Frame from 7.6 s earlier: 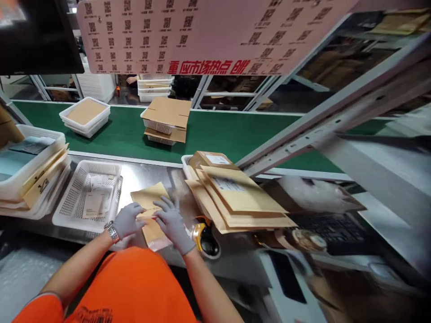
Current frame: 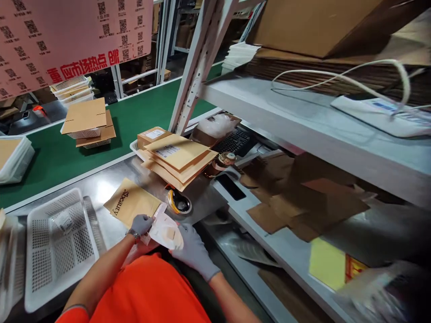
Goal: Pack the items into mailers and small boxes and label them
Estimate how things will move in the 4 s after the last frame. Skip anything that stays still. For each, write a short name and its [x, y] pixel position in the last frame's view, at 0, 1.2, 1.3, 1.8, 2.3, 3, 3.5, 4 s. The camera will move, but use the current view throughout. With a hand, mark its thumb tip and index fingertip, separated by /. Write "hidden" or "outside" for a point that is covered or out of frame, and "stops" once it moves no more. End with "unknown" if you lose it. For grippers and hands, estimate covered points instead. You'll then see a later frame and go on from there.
kraft paper bag with black logo: [133, 205] [133, 205] [133, 205] [133, 207] [135, 210] [132, 208] [148, 227] [138, 222]
clear plastic packet with white card: [166, 231] [149, 220] [150, 219] hidden hidden hidden hidden hidden
right hand: [172, 250]/[173, 224] [154, 226]/[154, 214] [153, 224]/[155, 212] [147, 229]/[151, 202] [152, 225]/[149, 222] [145, 224]/[149, 224] [144, 219]/[148, 227] [143, 222]/[152, 234]

